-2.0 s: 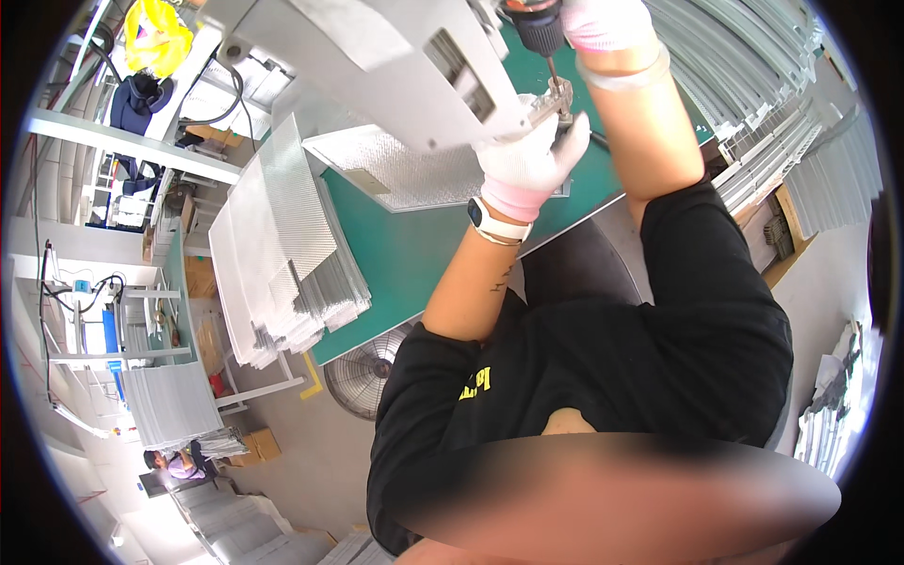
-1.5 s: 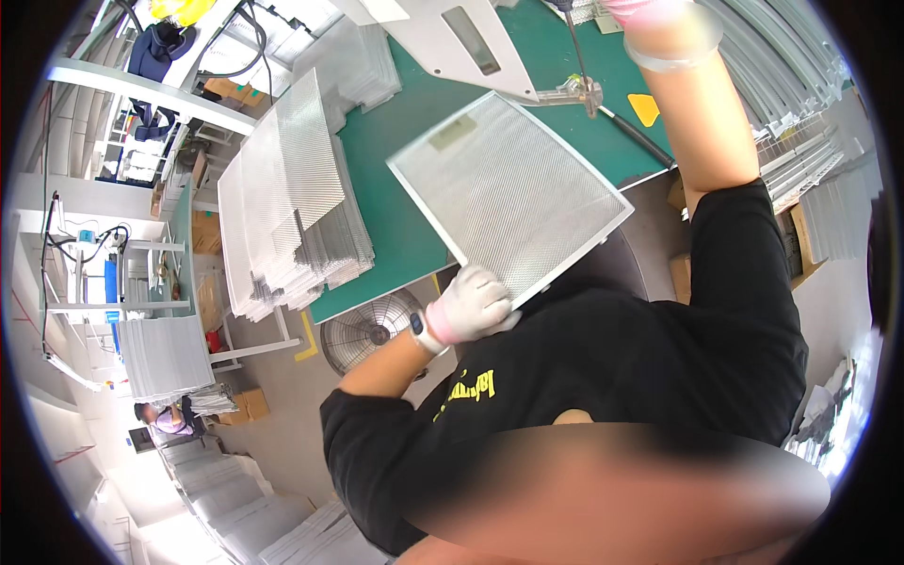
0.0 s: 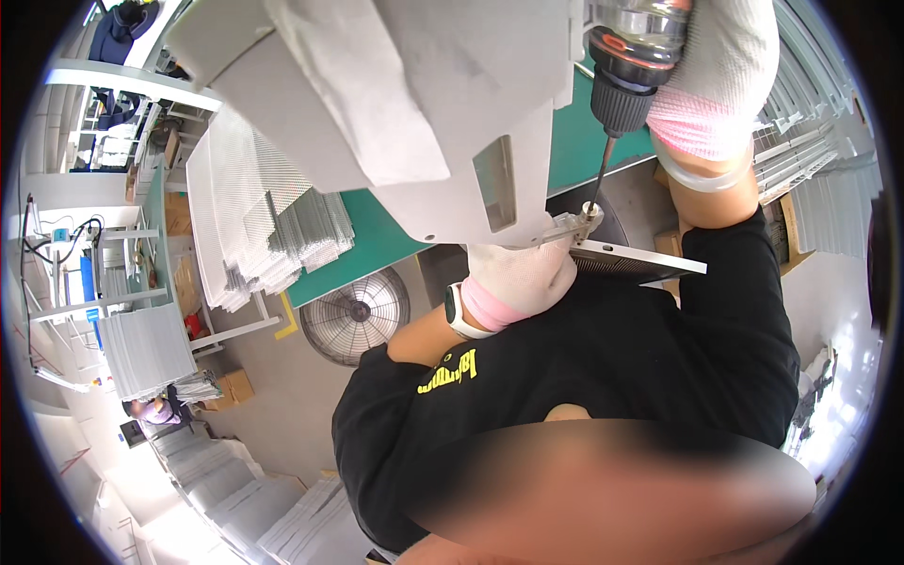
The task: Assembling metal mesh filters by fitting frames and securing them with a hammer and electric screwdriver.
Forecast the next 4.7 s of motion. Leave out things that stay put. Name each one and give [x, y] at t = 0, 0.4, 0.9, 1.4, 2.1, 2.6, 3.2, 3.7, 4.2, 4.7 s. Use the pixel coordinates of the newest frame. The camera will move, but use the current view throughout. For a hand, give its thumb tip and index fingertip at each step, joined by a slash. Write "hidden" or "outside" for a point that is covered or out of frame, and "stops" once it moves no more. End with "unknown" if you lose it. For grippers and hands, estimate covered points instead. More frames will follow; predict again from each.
electric screwdriver with gray screw feeder: [480, 92] [473, 139] [516, 107] [497, 130] [494, 102] [468, 131] [567, 142] [489, 22] hidden hidden
framed metal mesh filter: [600, 263] [610, 257] [620, 247] [638, 244] [632, 248] [613, 244] [602, 236] [592, 230] [525, 159] [609, 147]
left hand: [550, 250]/[576, 215] [595, 248]/[600, 214] [597, 236]/[595, 199] [593, 250]/[594, 220] [584, 242]/[583, 201] [589, 234]/[594, 201] [588, 237]/[576, 204] [577, 214]/[566, 179] [522, 69]/[486, 51] [363, 159]/[425, 115]

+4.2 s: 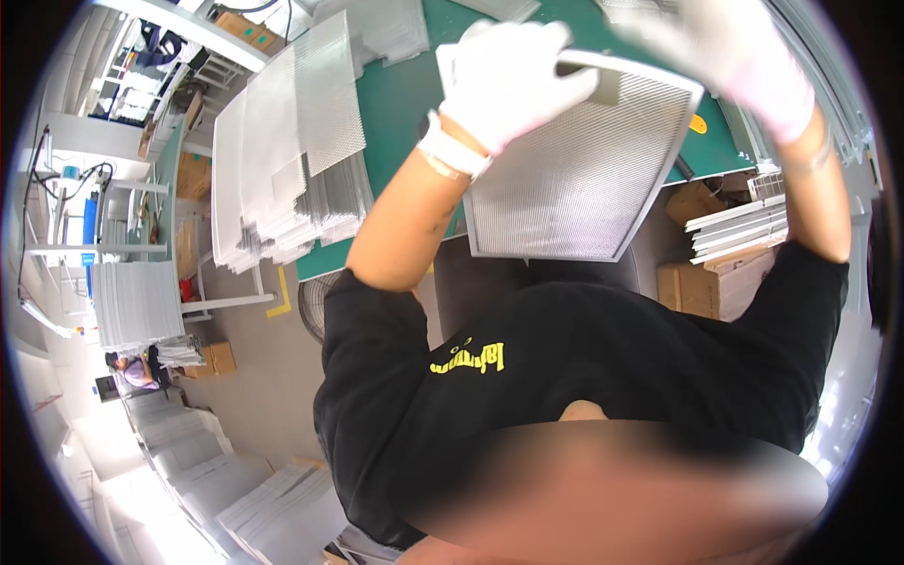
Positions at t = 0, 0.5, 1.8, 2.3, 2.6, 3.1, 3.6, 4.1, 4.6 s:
framed metal mesh filter: [572, 162] [640, 173] [548, 59] [541, 64] [538, 65] [535, 69] [533, 67] [514, 105] [560, 176]
hammer with black grip and yellow tip: [681, 165] [681, 165] [653, 118] [823, 157] [757, 161] [832, 160] [817, 169] [691, 156] [675, 148]
left hand: [586, 80]/[556, 57] [420, 129]/[484, 103] [634, 168]/[619, 182] [660, 131]/[650, 83] [664, 125]/[647, 97] [666, 124]/[647, 91] [656, 133]/[642, 95] [561, 125]/[536, 115] [338, 137]/[423, 144]
right hand: [632, 9]/outside [761, 152]/[758, 122] [669, 150]/[663, 124] [808, 226]/[819, 158] [765, 224]/[761, 160] [812, 216]/[832, 153] [785, 207]/[807, 147] [694, 184]/[693, 147] [693, 169]/[689, 142]

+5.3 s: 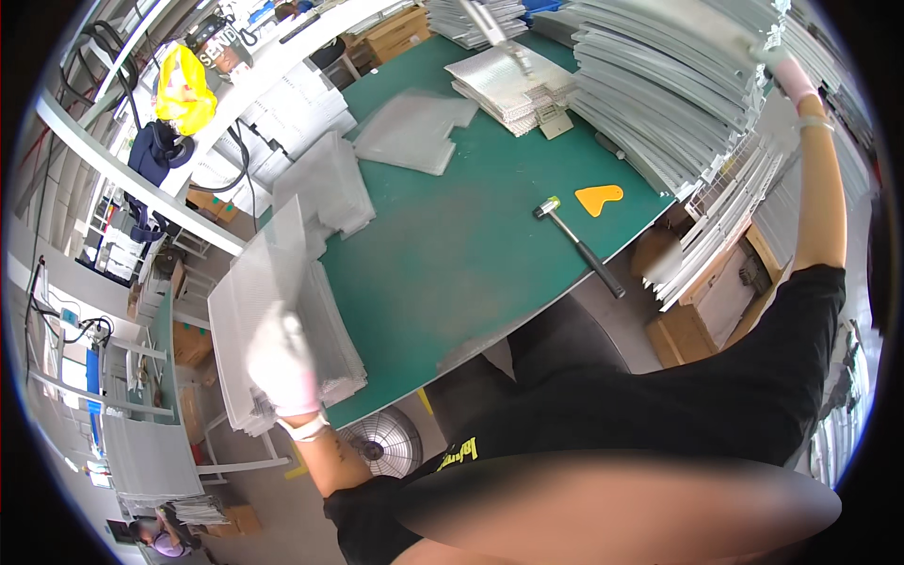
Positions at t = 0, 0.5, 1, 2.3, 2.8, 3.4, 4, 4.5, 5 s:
notched metal mesh sheet: [268, 282] [308, 224] [328, 251] [442, 224] [446, 263] [420, 272] [451, 270] [441, 267] hidden
notched metal mesh sheet: hidden hidden hidden [234, 273] [260, 344] [255, 333] stops
notched metal mesh sheet: hidden hidden hidden hidden [314, 192] [307, 194] [309, 181] [429, 268] [444, 267]
left hand: [287, 321]/[277, 305] [448, 300]/[434, 270] [386, 320]/[355, 282] [147, 302]/[152, 293] [216, 414]/[192, 425] [434, 377]/[429, 352] [458, 318]/[430, 289] [435, 331]/[385, 313] [439, 327]/[411, 307]
right hand: [748, 46]/[757, 56] [573, 207]/[561, 183] [408, 188]/[390, 189] [505, 210]/[486, 196] [509, 236]/[500, 203] [350, 187]/[360, 185] [350, 102]/[351, 89] [523, 269]/[529, 212] [524, 283]/[519, 236]

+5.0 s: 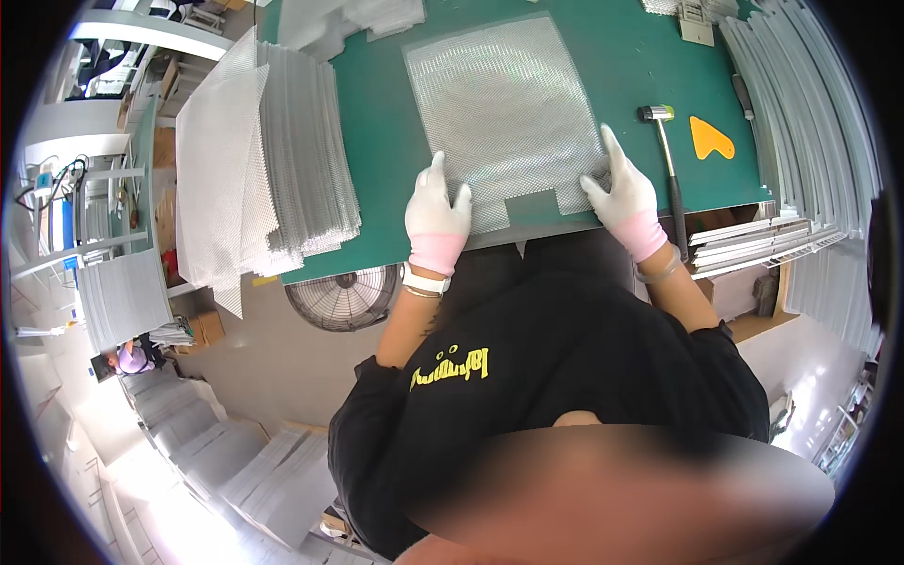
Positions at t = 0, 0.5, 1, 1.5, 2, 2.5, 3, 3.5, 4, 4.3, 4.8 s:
notched metal mesh sheet: [504, 124] [504, 116] [495, 114] [488, 109] [488, 109] [488, 109] [488, 109] [488, 109] [488, 109] hidden hidden
notched metal mesh sheet: hidden hidden outside outside outside outside [436, 16] [472, 94] [494, 107] [498, 112] [498, 119]
left hand: [465, 186]/[436, 151] [461, 187]/[433, 151] [462, 196]/[444, 152] [460, 204]/[420, 152] [455, 221]/[415, 177] [467, 211]/[440, 162] [473, 126]/[469, 103] [441, 192]/[433, 153] [428, 213]/[396, 163] [464, 200]/[390, 155] [475, 192]/[431, 154]
right hand: [586, 177]/[606, 124] [589, 180]/[595, 137] outside outside outside unknown

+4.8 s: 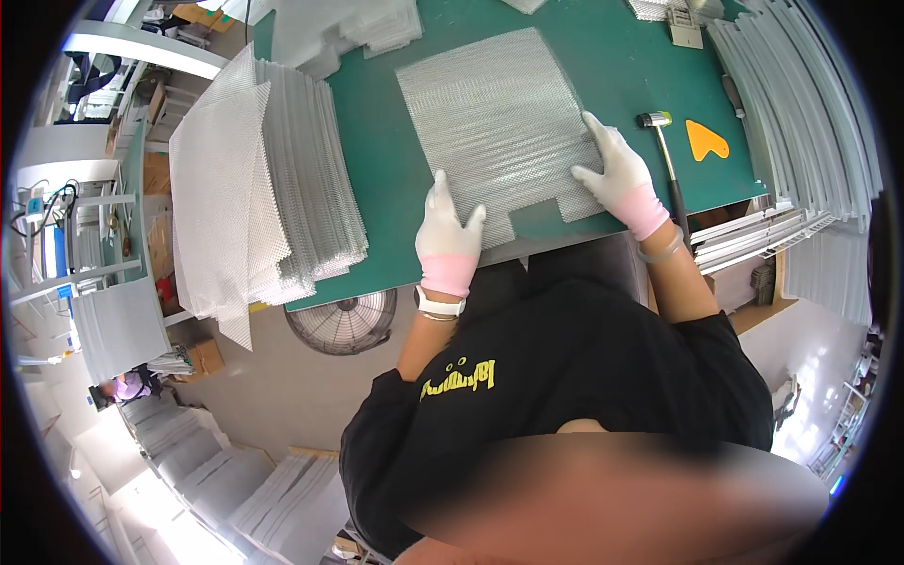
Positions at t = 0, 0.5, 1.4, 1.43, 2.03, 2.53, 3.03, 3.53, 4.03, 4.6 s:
notched metal mesh sheet: [346, 21] [346, 21] outside outside outside [514, 138] [508, 139] [504, 129] [501, 115] [501, 115]
left hand: [482, 208]/[436, 172] [481, 209]/[442, 169] [460, 220]/[424, 174] [460, 223]/[424, 177] [435, 244]/[404, 203] [455, 203]/[409, 176] [471, 216]/[431, 193] [473, 218]/[432, 195] [464, 221]/[425, 193] [469, 235]/[436, 191]
right hand: [578, 167]/[588, 112] [578, 170]/[585, 121] outside outside outside [609, 174]/[609, 116] [589, 176]/[589, 138] [586, 180]/[584, 143] [599, 132]/[596, 111] outside

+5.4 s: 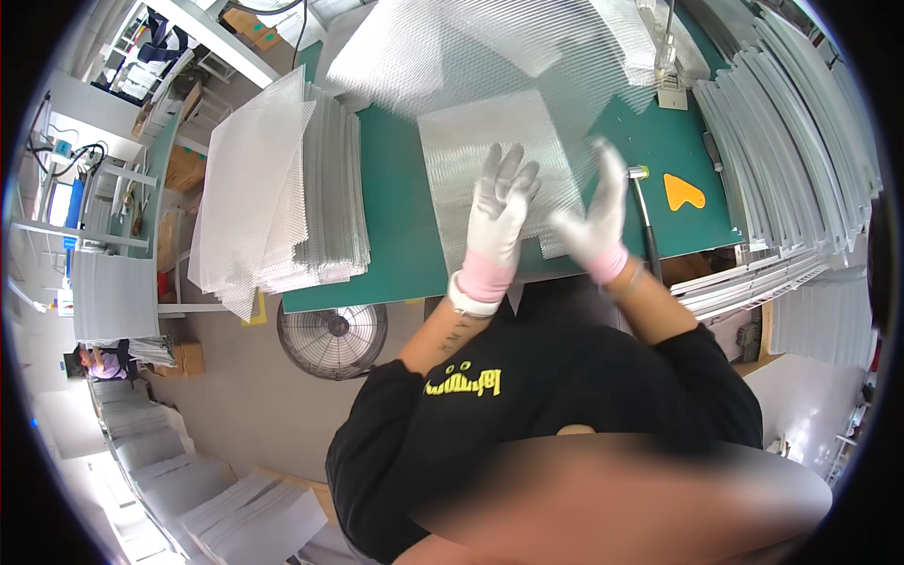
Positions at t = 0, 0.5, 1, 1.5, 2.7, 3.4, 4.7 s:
shiny notched metal mesh sheet: [494, 64] [500, 156] [498, 176] [501, 176] [507, 201] [508, 210] [513, 198]
small gray latch handle: hidden hidden hidden hidden [670, 114] [534, 300] [530, 297]
left hand: [510, 190]/[506, 160] [478, 237]/[429, 195] [477, 242]/[438, 203] [477, 246]/[439, 207] [508, 334]/[511, 324] [497, 295]/[500, 284] [523, 277]/[530, 245]
right hand: [556, 197]/[603, 137] [578, 211]/[602, 151] [561, 210]/[574, 165] [560, 213]/[569, 178] [670, 123]/[675, 117] [540, 298]/[526, 300] [539, 294]/[518, 305]

